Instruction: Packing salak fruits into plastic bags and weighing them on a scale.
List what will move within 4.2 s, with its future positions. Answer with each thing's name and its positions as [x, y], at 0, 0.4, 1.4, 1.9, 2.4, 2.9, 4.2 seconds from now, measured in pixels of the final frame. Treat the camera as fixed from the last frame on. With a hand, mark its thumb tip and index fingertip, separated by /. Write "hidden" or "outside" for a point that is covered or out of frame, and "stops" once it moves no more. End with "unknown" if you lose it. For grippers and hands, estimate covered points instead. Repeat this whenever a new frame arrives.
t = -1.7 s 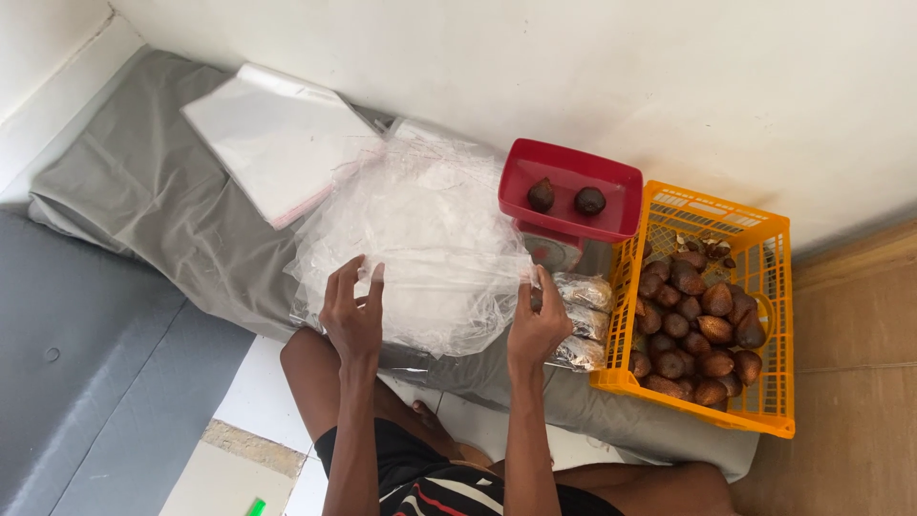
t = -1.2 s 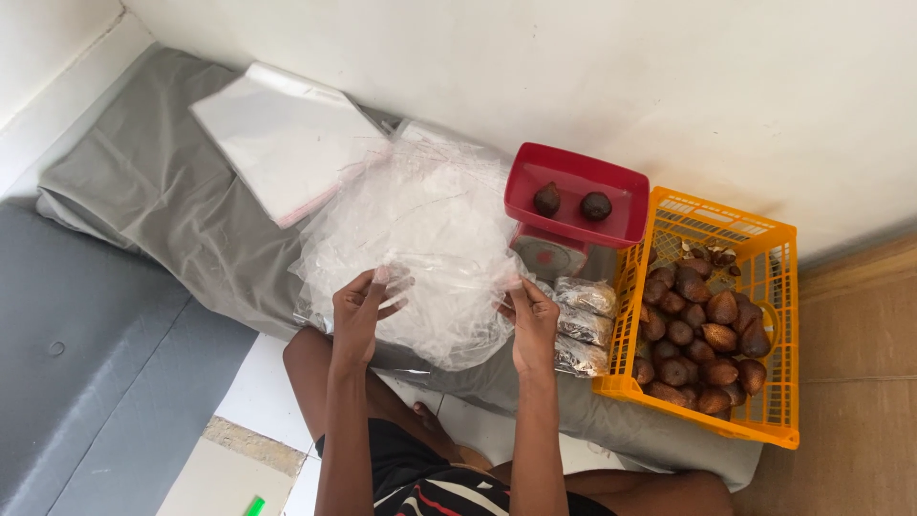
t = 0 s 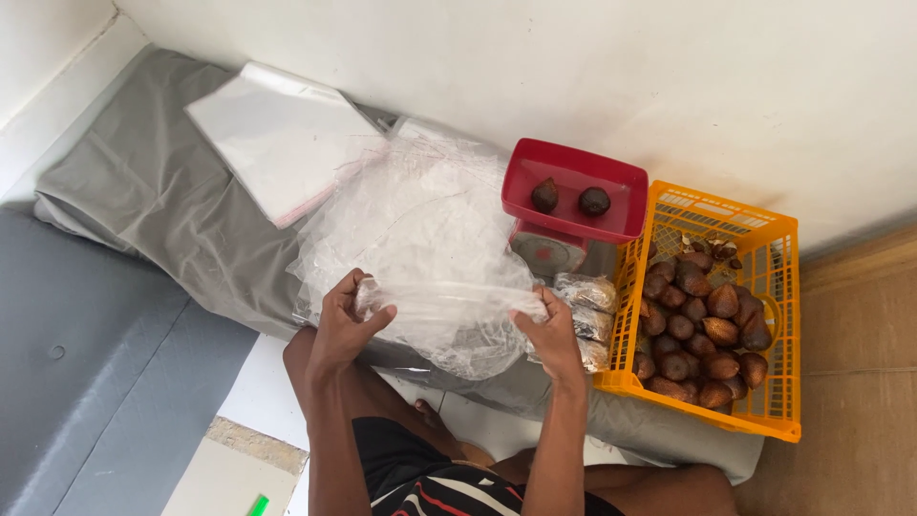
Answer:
clear plastic bag: [453, 308] [471, 290] [541, 231] [528, 224] [473, 239] [467, 255] [470, 245]
left hand: [395, 308]/[376, 302] [404, 299]/[352, 246] [364, 195]/[386, 176] [430, 263]/[412, 244] [399, 253]/[378, 227] [383, 260]/[389, 231] [397, 263]/[388, 250]
right hand: [506, 313]/[519, 304] [538, 278]/[542, 260] [616, 249]/[617, 241] [576, 249]/[586, 235] [527, 260]/[554, 242] [533, 279]/[534, 230] [536, 273]/[542, 254]

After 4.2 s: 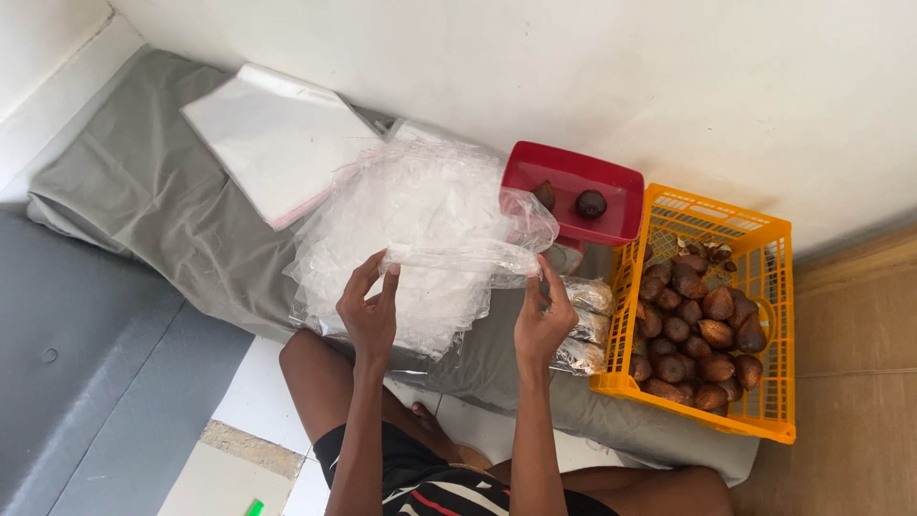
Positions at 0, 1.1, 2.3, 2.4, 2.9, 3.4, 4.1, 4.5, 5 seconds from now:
clear plastic bag: [467, 248] [450, 311] [472, 299] [471, 301] [479, 295] [471, 277] [468, 272] [483, 259] [488, 265]
left hand: [394, 266]/[385, 253] [363, 292]/[353, 307] [391, 290]/[391, 261] [396, 296]/[393, 262] [406, 303]/[394, 255] [402, 298]/[375, 241] [414, 298]/[391, 241] [399, 275]/[386, 253] [414, 272]/[404, 255]
right hand: [532, 277]/[539, 258] [541, 312]/[534, 309] [560, 272]/[552, 258] [553, 277]/[546, 266] [576, 271]/[575, 274] [581, 269]/[584, 254] [527, 297]/[541, 279] [561, 296]/[584, 279] [557, 286]/[567, 272]

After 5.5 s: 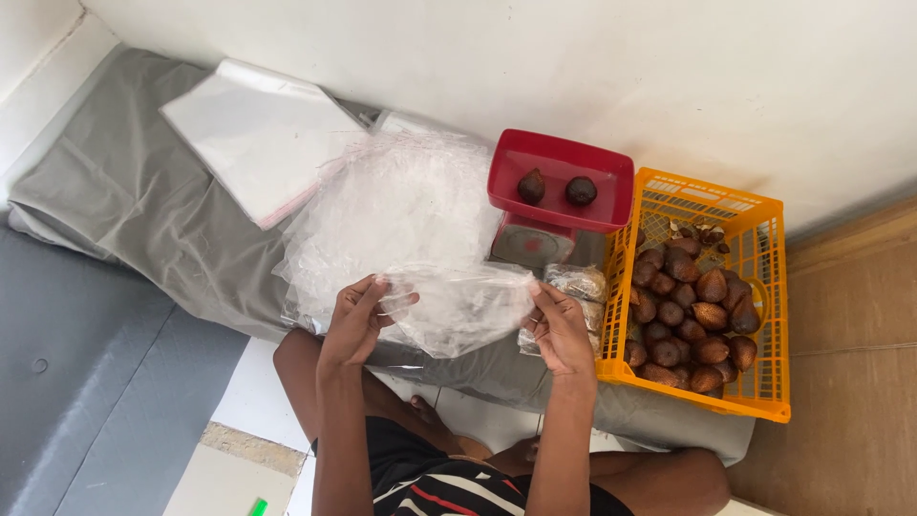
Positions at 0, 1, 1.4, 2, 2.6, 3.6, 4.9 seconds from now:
clear plastic bag: [456, 304] [469, 299] [482, 289] [472, 278] [485, 261] [491, 270] [476, 306]
left hand: [386, 281]/[398, 279] [387, 276]/[368, 278] [396, 280]/[406, 256] [413, 302]/[389, 238] [415, 278]/[405, 257] [418, 284]/[411, 269] [385, 291]/[397, 299]
right hand: [536, 293]/[530, 289] [537, 284]/[527, 272] [545, 289]/[561, 255] [520, 316]/[561, 248] [548, 284]/[555, 267] [568, 298]/[582, 289] [551, 310]/[546, 302]

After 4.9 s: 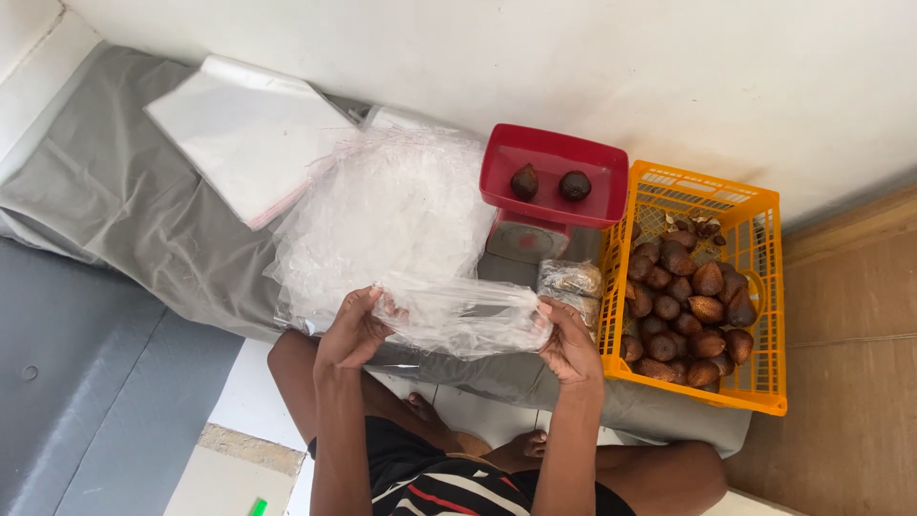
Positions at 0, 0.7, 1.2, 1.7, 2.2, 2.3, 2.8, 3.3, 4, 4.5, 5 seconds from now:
clear plastic bag: [464, 314] [457, 330] [458, 298] [440, 282] [382, 256] stops
pointed brown salak fruit: [523, 182] [523, 182] [523, 182] [523, 182] [523, 182] [523, 182] [525, 183] [524, 181] [470, 170] [407, 237] [396, 226]
left hand: [377, 292]/[390, 300] [376, 303]/[374, 314] [400, 286]/[380, 265] [386, 291]/[403, 271] [378, 282]/[368, 263] [378, 280]/[366, 263] [354, 263]/[339, 241] [357, 249]/[339, 228] [362, 236]/[351, 210] [388, 242]/[379, 208] [394, 251]/[384, 216]
right hand: [546, 309]/[541, 301] [540, 298]/[538, 319] [514, 284]/[537, 266] [501, 279]/[493, 263] [472, 277]/[471, 263] [496, 242]/[498, 227] [518, 173]/[544, 168] [510, 178]/[540, 173] [464, 191]/[476, 153] [415, 250]/[408, 228] [420, 238]/[395, 218]

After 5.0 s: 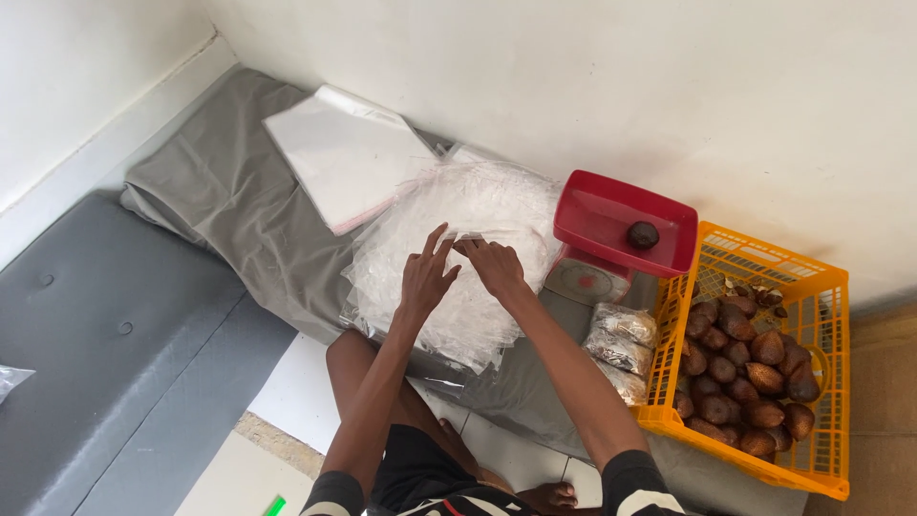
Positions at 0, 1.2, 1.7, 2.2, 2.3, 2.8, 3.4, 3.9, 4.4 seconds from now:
round dark salak fruit: [642, 235] [642, 235] [647, 230] [647, 200] [628, 189] [499, 259] [494, 250] [495, 249] [498, 265]
left hand: [458, 271]/[455, 238] [458, 276]/[450, 246] [458, 281]/[449, 248] [458, 281]/[449, 247] [457, 281]/[448, 247] [459, 281]/[449, 248] [461, 281]/[451, 250] [456, 275]/[453, 253] [448, 263]/[427, 256]
right hand: [484, 262]/[465, 241] [644, 215]/[649, 203] [627, 235]/[653, 221] [619, 217]/[653, 190] [611, 218]/[630, 178] [500, 279]/[496, 251] [509, 266]/[491, 244] [513, 259]/[506, 253] [518, 251]/[531, 244]

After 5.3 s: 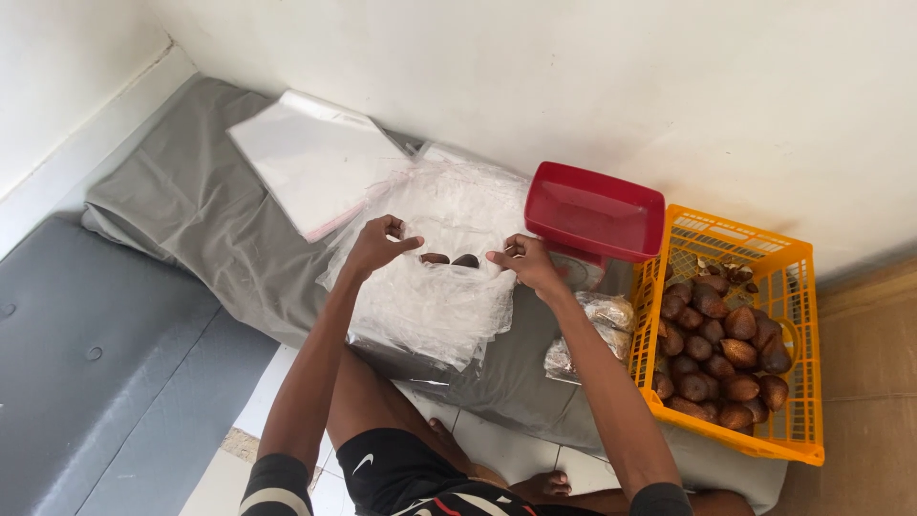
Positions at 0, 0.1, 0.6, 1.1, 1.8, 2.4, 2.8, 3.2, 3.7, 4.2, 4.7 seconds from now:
clear plastic bag: [453, 244] [452, 243] [452, 249] [452, 245] [454, 252] [450, 249] [450, 249] [452, 249] [456, 262] [454, 235] [457, 249]
left hand: [420, 241]/[406, 233] [418, 242]/[404, 232] [390, 226]/[384, 221] [408, 223]/[400, 229] [410, 243]/[401, 233] [381, 226]/[379, 222] [401, 225]/[391, 230] [412, 226]/[404, 226] [392, 251]/[384, 245] [386, 198]/[389, 195] [421, 220]/[411, 226]
right hand: [489, 255]/[500, 251] [490, 257]/[504, 251] [515, 261]/[521, 253] [500, 236]/[501, 250] [496, 255]/[511, 257] [517, 262]/[519, 258] [503, 253]/[515, 260] [494, 247]/[499, 253] [519, 269]/[526, 266] [521, 248]/[526, 246] [503, 247]/[501, 253]

